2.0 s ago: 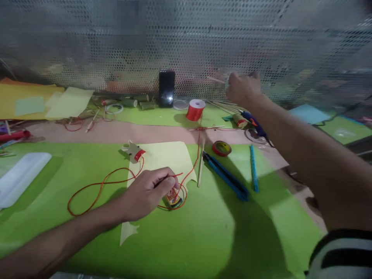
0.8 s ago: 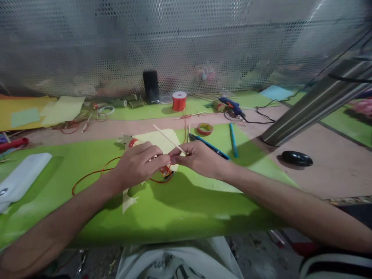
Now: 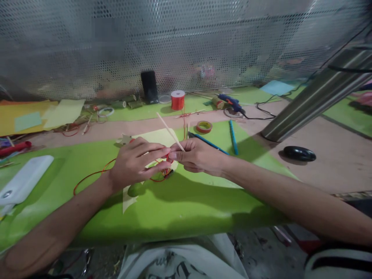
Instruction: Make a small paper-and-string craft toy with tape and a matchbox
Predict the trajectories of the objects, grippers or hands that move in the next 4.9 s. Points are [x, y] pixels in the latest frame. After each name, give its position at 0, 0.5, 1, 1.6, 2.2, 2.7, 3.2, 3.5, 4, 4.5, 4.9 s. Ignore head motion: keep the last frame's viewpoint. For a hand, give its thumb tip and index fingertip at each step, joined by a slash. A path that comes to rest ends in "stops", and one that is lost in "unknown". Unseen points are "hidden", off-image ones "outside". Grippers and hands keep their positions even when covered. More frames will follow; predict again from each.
thin wooden stick: [171, 133] [176, 127] [175, 128] [175, 128] [175, 128] [171, 131] [165, 136] [165, 137] [171, 137] stops
red string: [168, 157] [166, 149] [166, 149] [166, 149] [166, 153] [166, 151] [165, 149] [166, 149] [165, 151] [161, 157] [164, 154]
left hand: [168, 163]/[169, 154] [169, 154]/[169, 145] [166, 153]/[166, 151] [167, 153]/[166, 152] [163, 153]/[164, 156] [163, 152]/[162, 150] [165, 153]/[158, 136] [166, 153]/[154, 140] [165, 156]/[160, 140] [166, 157]/[161, 158] [167, 156]/[165, 155]
right hand: [165, 161]/[169, 160] [165, 151]/[167, 145] [162, 153]/[171, 145] [164, 155]/[169, 147] [164, 156]/[170, 149] [165, 153]/[167, 157] [169, 152]/[167, 158] [169, 150]/[170, 157] [168, 152]/[169, 159] [168, 155]/[168, 161] [169, 151]/[171, 158]

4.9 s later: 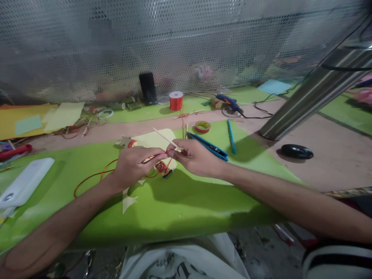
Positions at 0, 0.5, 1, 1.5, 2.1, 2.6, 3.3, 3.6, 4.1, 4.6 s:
thin wooden stick: [167, 139] [166, 141] [167, 138] [166, 141] [163, 146] [165, 142] [165, 143] [163, 150] [162, 157] [164, 151]
red string: [163, 155] [163, 154] [163, 152] [163, 151] [162, 157] [164, 158] [164, 159] [164, 163] stops
left hand: [165, 156]/[164, 155] [163, 155]/[163, 154] [161, 153]/[163, 153] [164, 154]/[164, 153] [161, 158]/[159, 163] [164, 157]/[158, 162] [163, 160]/[157, 167] [166, 165]/[149, 174] [168, 167]/[165, 177] [167, 163]/[155, 174]
right hand: [167, 152]/[170, 159] [166, 153]/[168, 159] [167, 150]/[167, 157] [167, 149]/[175, 157] [166, 156]/[168, 161] [167, 154]/[169, 160] [169, 164]/[171, 164] [172, 169]/[175, 167] [171, 175]/[176, 171] [166, 168]/[170, 169]

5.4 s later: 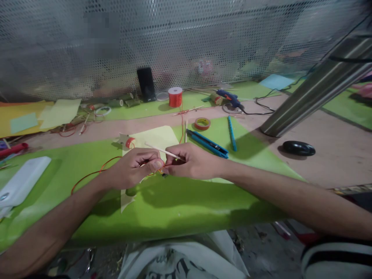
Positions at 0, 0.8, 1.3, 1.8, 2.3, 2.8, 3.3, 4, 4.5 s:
thin wooden stick: [163, 151] [172, 128] [164, 147] [161, 152] [161, 140] [164, 149] [182, 110] [176, 126] [170, 135]
red string: [164, 165] [146, 146] [160, 159] [162, 163] [153, 154] [161, 157] [164, 134] [162, 146] [161, 148]
left hand: [162, 160]/[147, 171] [141, 138]/[142, 153] [162, 153]/[157, 166] [162, 157]/[155, 169] [152, 140]/[150, 149] [162, 153]/[161, 156] [159, 147]/[159, 145] [163, 151]/[162, 150] [163, 152]/[160, 148]
right hand: [165, 174]/[174, 168] [163, 149]/[172, 147] [163, 159]/[170, 161] [164, 168]/[173, 165] [160, 157]/[164, 153] [155, 166]/[168, 163] [169, 130]/[176, 139] [162, 146]/[166, 140] [164, 151]/[164, 153]

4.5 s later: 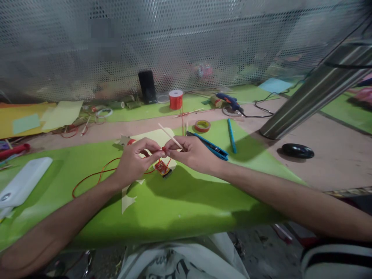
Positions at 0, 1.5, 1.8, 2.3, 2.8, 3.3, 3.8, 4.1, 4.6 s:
thin wooden stick: [171, 136] [169, 138] [170, 136] [166, 142] [165, 173] [164, 176] [167, 176] [167, 171] [169, 163]
left hand: [164, 154]/[161, 149] [165, 155]/[165, 151] [165, 154]/[165, 153] [164, 152]/[164, 152] [168, 153]/[165, 154] [167, 155]/[164, 152] [164, 158]/[162, 158] [163, 155]/[162, 154] [161, 158]/[164, 157]
right hand: [165, 153]/[165, 154] [164, 152]/[164, 155] [167, 153]/[169, 156] [167, 153]/[168, 153] [175, 151]/[168, 154] [169, 155]/[169, 156] [171, 160]/[169, 158] unknown

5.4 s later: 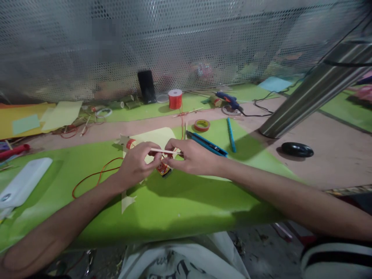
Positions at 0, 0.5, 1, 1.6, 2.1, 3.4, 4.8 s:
thin wooden stick: [163, 151] [163, 150] [166, 156] [176, 135] [172, 141] [174, 131] [176, 129]
left hand: [159, 154]/[160, 155] [161, 156]/[164, 155] [159, 161]/[160, 160] [165, 165]/[161, 165] [163, 171]/[159, 168] [160, 161]/[160, 164] [166, 165]/[166, 165]
right hand: [167, 159]/[168, 158] [168, 157]/[169, 159] [170, 160]/[173, 164] [161, 158]/[173, 157] [163, 160]/[173, 165] [161, 150]/[173, 155] [163, 144]/[169, 152]

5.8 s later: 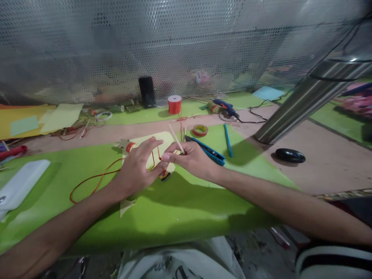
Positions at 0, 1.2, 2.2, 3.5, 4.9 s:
thin wooden stick: [176, 139] [160, 143] [168, 138] [170, 137] [163, 144]
red string: [159, 155] [152, 141] [164, 154] stops
left hand: [166, 162]/[162, 143] [150, 146]/[146, 151] [160, 163]/[154, 174] [159, 165]/[154, 174] [174, 180]/[165, 192]
right hand: [158, 156]/[166, 161] [166, 148]/[171, 158] [173, 142]/[177, 150] [174, 140]/[177, 149] [176, 150]/[167, 146]

